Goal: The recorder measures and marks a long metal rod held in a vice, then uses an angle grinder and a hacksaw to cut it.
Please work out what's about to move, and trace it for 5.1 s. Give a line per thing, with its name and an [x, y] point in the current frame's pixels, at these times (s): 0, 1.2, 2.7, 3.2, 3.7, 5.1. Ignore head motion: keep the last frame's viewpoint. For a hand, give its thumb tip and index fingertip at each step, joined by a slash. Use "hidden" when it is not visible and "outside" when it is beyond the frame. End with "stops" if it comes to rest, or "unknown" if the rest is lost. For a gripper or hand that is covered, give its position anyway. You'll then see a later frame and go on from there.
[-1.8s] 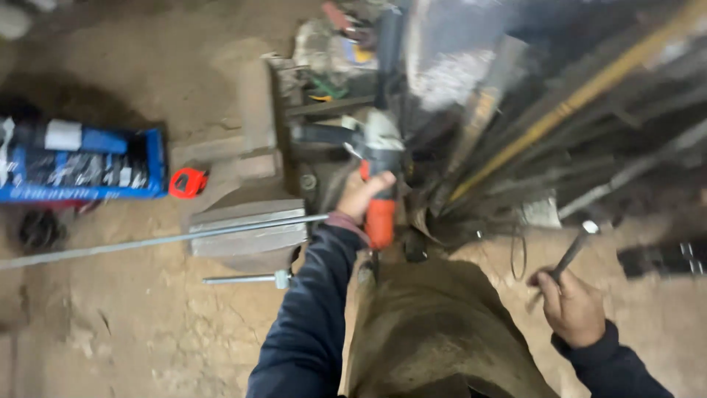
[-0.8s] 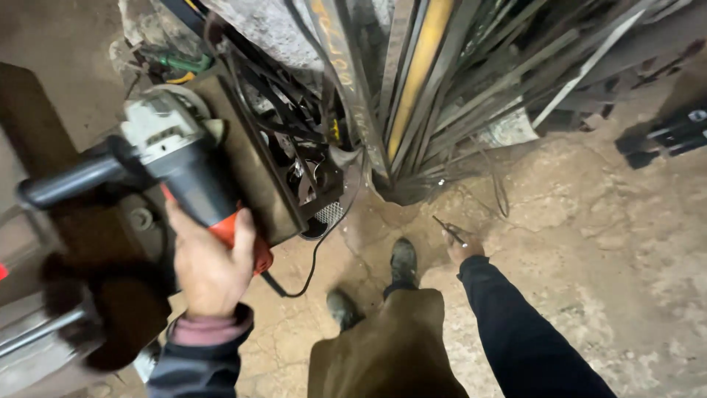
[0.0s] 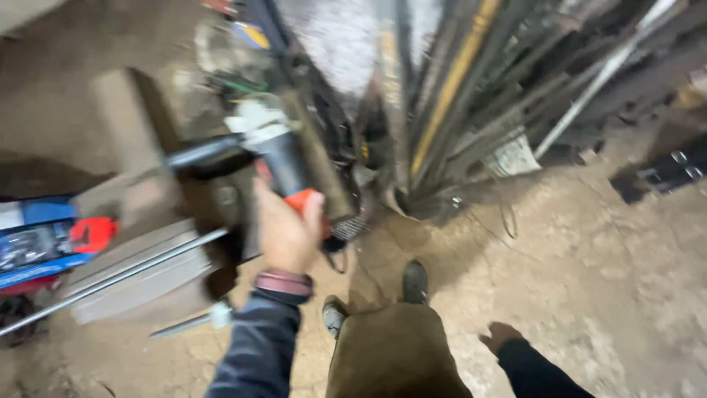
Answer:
orange and black angle grinder: [282, 166] [253, 191] stops
long metal rod: [116, 279] [116, 279] hidden hidden [242, 255] [286, 235]
metal vice handle: [188, 324] [171, 328] [373, 268] [339, 279] [142, 342] hidden
left hand: [319, 197]/[256, 175] [69, 383]/[48, 379] unknown
right hand: [478, 336]/[490, 326] [162, 382]/[131, 355] [353, 266]/[360, 263] [335, 296]/[343, 284] [61, 340]/[72, 326] [195, 253]/[215, 239]

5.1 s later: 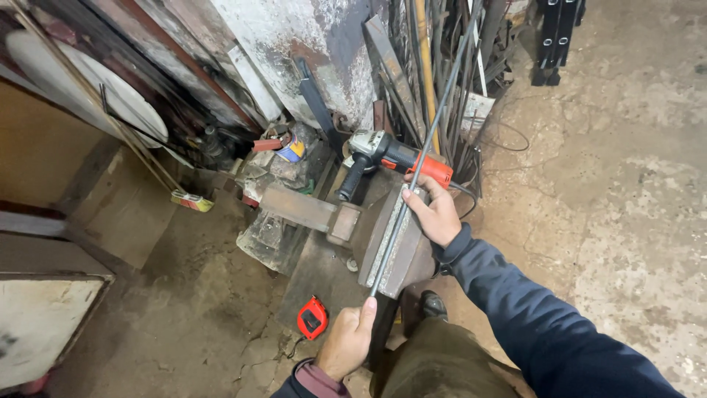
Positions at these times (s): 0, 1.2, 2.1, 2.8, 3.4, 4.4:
long metal rod: [400, 221] [382, 229] [343, 328] stops
red tape measure: [313, 318] [313, 318] [283, 315] [477, 375] [396, 288] [379, 216]
left hand: [371, 299]/[364, 330] [357, 298]/[349, 331] [299, 323]/[278, 300] [501, 384]/[465, 330] [394, 304]/[378, 263] [383, 216]/[370, 207]
right hand: [405, 194]/[406, 181] [418, 336]/[409, 309] outside [487, 369]/[494, 350] [521, 64]/[527, 78] [428, 142]/[420, 132]

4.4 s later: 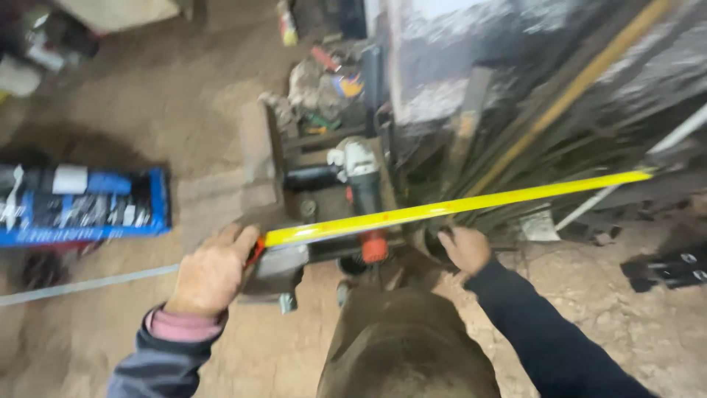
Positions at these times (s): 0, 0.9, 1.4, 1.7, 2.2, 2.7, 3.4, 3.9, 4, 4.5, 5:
red tape measure: [253, 249] [249, 253] [236, 256] [236, 255] [232, 264] [237, 267] [239, 267] [238, 265] [239, 265] [240, 264] [258, 231]
hacksaw with yellow handle: hidden [438, 188] [461, 321] [466, 363] [384, 307] [343, 280] [338, 273] [338, 273] [338, 272] [337, 272] [336, 281]
left hand: [256, 253]/[256, 235] [253, 264]/[256, 249] [242, 255]/[243, 246] [236, 255]/[241, 247] [231, 261]/[234, 255] [235, 264]/[239, 258] [235, 263]/[236, 259] [235, 263]/[237, 257] [235, 263]/[237, 257] [236, 262]/[238, 256] [256, 240]/[269, 215]
right hand: [446, 235]/[455, 220] [432, 187]/[436, 185] [482, 314]/[478, 309] [501, 371]/[465, 365] [388, 352]/[376, 352] [350, 321]/[340, 324] [342, 325]/[336, 325] [342, 324]/[337, 327] stops

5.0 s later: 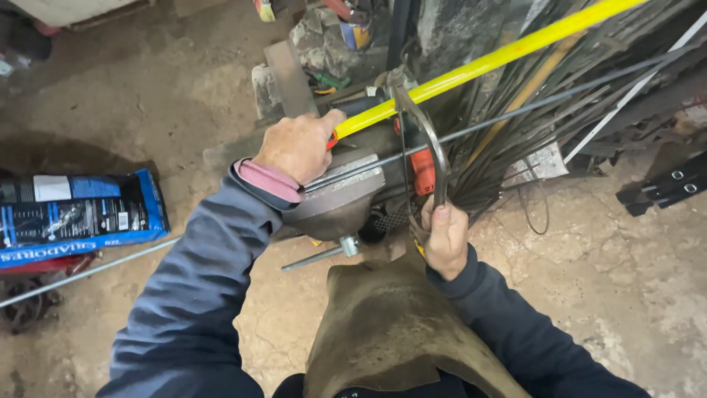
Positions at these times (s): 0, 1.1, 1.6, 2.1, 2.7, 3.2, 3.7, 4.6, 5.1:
orange and black angle grinder: [413, 135] [413, 135] [413, 135] [413, 135] [413, 135] [413, 135] [413, 135] [413, 135] [426, 90]
red tape measure: [328, 139] [251, 118] [257, 179] [258, 158] stops
hacksaw with yellow handle: [424, 171] [423, 144] [404, 135] [425, 147] [443, 206] [506, 217] [511, 201] [527, 160] [438, 87]
left hand: [326, 151]/[336, 121] [259, 128]/[251, 98] [267, 163]/[240, 137] [435, 290]/[415, 258] [484, 294]/[463, 287] [497, 300]/[482, 312] [496, 290]/[465, 284] [457, 283]/[438, 269] [440, 151]/[409, 151]
right hand: [444, 208]/[428, 227] [445, 199]/[428, 219] [438, 190]/[428, 213] [447, 164]/[439, 195] [436, 95]/[435, 143] [406, 130]/[422, 128] [413, 134]/[420, 136] [507, 186]/[507, 198] [429, 127]/[431, 125]

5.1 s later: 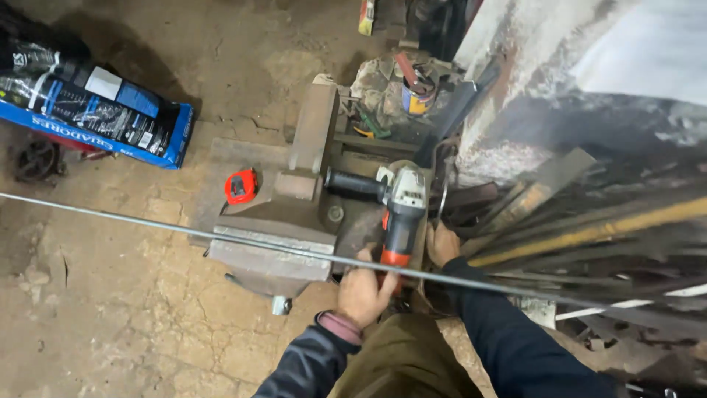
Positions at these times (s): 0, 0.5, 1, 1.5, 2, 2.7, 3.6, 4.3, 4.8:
orange and black angle grinder: [402, 221] [404, 248] outside outside [329, 346] [332, 339] [356, 328] stops
hacksaw with yellow handle: [442, 205] [431, 195] [431, 195] [431, 195] [431, 195] [431, 195] hidden hidden hidden
left hand: [397, 273]/[373, 253] [412, 281]/[386, 250] outside/[342, 369] outside/[339, 377] [363, 370]/[355, 339] [365, 360]/[347, 320] [382, 349]/[357, 321] stops
right hand: [428, 225]/[433, 223] [437, 276]/[447, 266] [318, 392]/[335, 337] outside outside outside [468, 294]/[493, 295] [468, 287]/[493, 293] [466, 288]/[492, 296]

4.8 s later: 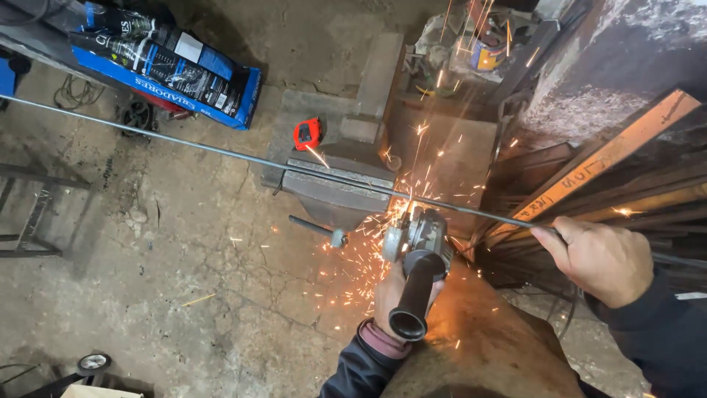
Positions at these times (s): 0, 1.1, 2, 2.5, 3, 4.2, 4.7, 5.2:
orange and black angle grinder: [421, 260] [421, 258] [420, 255] [419, 255] [420, 257] [410, 266] [406, 302] [373, 334]
cut length of metal rod: hidden hidden hidden hidden hidden [568, 229] [570, 259] [548, 313]
left hand: [441, 284]/[415, 257] [442, 281]/[413, 253] [441, 280]/[418, 253] [443, 277]/[417, 248] [444, 276]/[419, 247] [429, 290]/[414, 260] [417, 331]/[397, 294] [384, 364]/[372, 331]
right hand: [535, 231]/[566, 241] [533, 232]/[568, 240] [534, 235]/[569, 242] [536, 232]/[569, 241] [538, 228]/[569, 239] [555, 229]/[581, 230] [556, 264]/[582, 254] [533, 315]/[561, 313]

